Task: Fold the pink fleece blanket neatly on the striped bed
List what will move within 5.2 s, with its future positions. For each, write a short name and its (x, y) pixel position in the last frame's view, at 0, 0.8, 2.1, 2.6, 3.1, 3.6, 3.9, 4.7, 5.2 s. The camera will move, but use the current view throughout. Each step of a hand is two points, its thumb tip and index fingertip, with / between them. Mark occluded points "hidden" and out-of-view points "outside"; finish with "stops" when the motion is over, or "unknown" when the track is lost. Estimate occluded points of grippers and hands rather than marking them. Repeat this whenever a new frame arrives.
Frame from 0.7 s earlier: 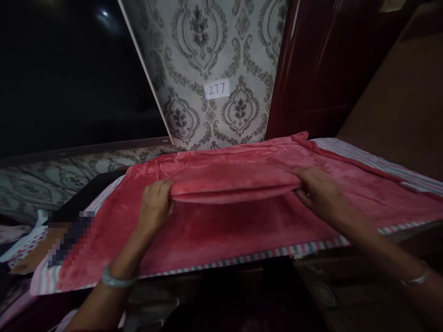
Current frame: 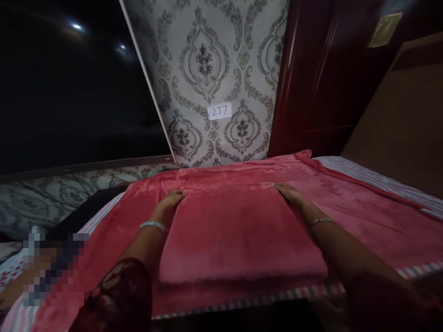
left hand: (191, 188)/(187, 191) (202, 182)/(203, 181) (199, 188)/(197, 186) (224, 205)/(223, 193) (245, 255)/(249, 227) (244, 231)/(256, 223) (250, 193)/(256, 189) (267, 194)/(274, 189) (274, 199)/(278, 191)
right hand: (264, 177)/(262, 187) (258, 181)/(254, 174) (252, 186)/(252, 182) (228, 199)/(222, 190) (229, 197)/(222, 190) (231, 197)/(224, 187) (243, 231)/(232, 215) (265, 228)/(251, 219) (286, 296)/(269, 256)

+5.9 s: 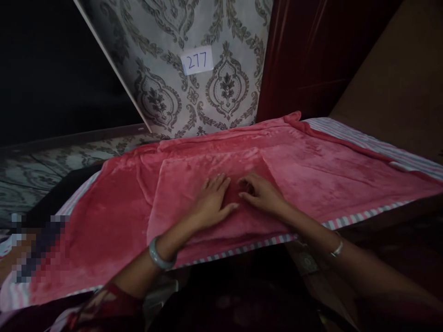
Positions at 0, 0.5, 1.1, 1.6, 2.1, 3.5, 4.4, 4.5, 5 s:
left hand: (237, 203)/(231, 179) (241, 214)/(233, 186) (221, 239)/(221, 209) (222, 247)/(225, 228) (194, 229)/(189, 206) (192, 239)/(191, 222) (195, 239)/(196, 220) (215, 239)/(214, 218) (228, 239)/(227, 217)
right hand: (241, 194)/(237, 188) (243, 190)/(237, 190) (187, 181)/(179, 173) (189, 182)/(182, 175) (164, 187)/(161, 181) (169, 208)/(157, 201) (184, 197)/(173, 191) (195, 199)/(184, 192) (202, 167)/(198, 162)

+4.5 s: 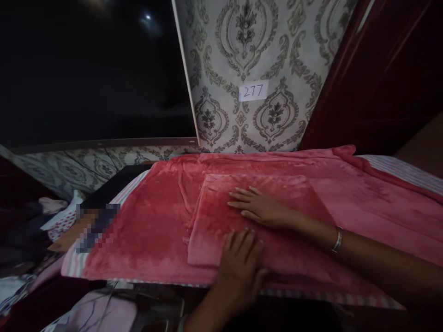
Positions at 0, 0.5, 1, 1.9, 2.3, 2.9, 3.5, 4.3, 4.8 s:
left hand: (261, 267)/(261, 243) (269, 271)/(272, 245) (295, 277)/(299, 248) (321, 292)/(331, 264) (253, 178)/(256, 179) (251, 185)/(257, 184) (224, 177)/(232, 185) (262, 174)/(267, 176) (267, 187)/(271, 182)
right hand: (239, 216)/(226, 206) (242, 184)/(238, 178) (266, 211)/(253, 197) (275, 184)/(270, 171) (243, 204)/(232, 189) (268, 315)/(232, 283) (212, 222)/(203, 204) (263, 200)/(251, 189) (307, 296)/(274, 251)

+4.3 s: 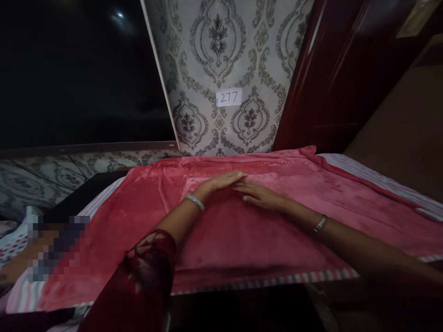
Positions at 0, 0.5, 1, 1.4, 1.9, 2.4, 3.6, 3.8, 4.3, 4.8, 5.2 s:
left hand: (240, 176)/(245, 177) (245, 187)/(248, 182) (259, 192)/(262, 181) (259, 192)/(261, 182) (276, 237)/(276, 216) (273, 288)/(292, 264) (271, 259)/(277, 259) (268, 261)/(276, 263) (271, 260)/(276, 253) (267, 265)/(276, 265) (272, 266)/(277, 267)
right hand: (241, 200)/(230, 190) (277, 282)/(249, 246) (264, 211)/(262, 193) (267, 213)/(263, 194) (270, 208)/(262, 193) (271, 209)/(263, 192) (271, 209)/(264, 193) (271, 209)/(263, 193) (262, 196)/(254, 183) (250, 192)/(246, 183) (252, 192)/(246, 180)

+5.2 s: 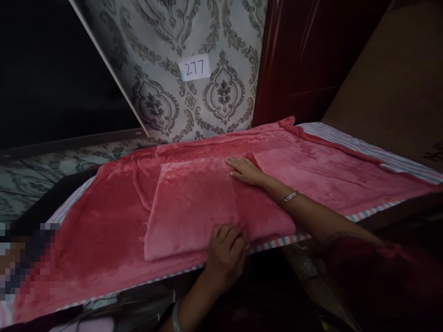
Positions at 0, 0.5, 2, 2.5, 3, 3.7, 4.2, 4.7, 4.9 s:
folded pink fleece blanket: (215, 201) (215, 201) (216, 204) (210, 187) (212, 196) stops
left hand: (244, 241)/(248, 241) (248, 236)/(247, 213) (165, 185)/(169, 189) unknown
right hand: (229, 173)/(223, 162) (241, 193)/(238, 196) (254, 174)/(249, 173) (253, 157)/(251, 149) (244, 158)/(246, 148) (228, 153)/(232, 158) (231, 150)/(236, 150) (253, 166)/(247, 169) (249, 169)/(245, 167)

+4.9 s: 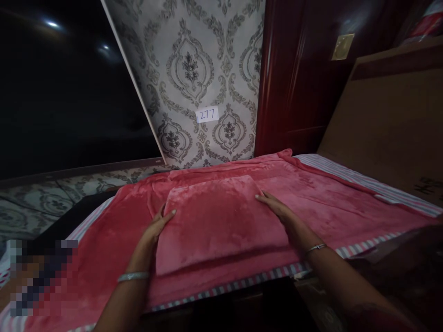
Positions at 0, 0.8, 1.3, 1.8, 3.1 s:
left hand: (177, 209)/(171, 202) (171, 213)/(168, 205) (175, 216)/(170, 203) (173, 212)/(168, 203) (183, 167)/(183, 160)
right hand: (254, 195)/(251, 193) (260, 198)/(258, 192) (262, 199)/(258, 189) (261, 198)/(259, 186) (264, 232)/(275, 208)

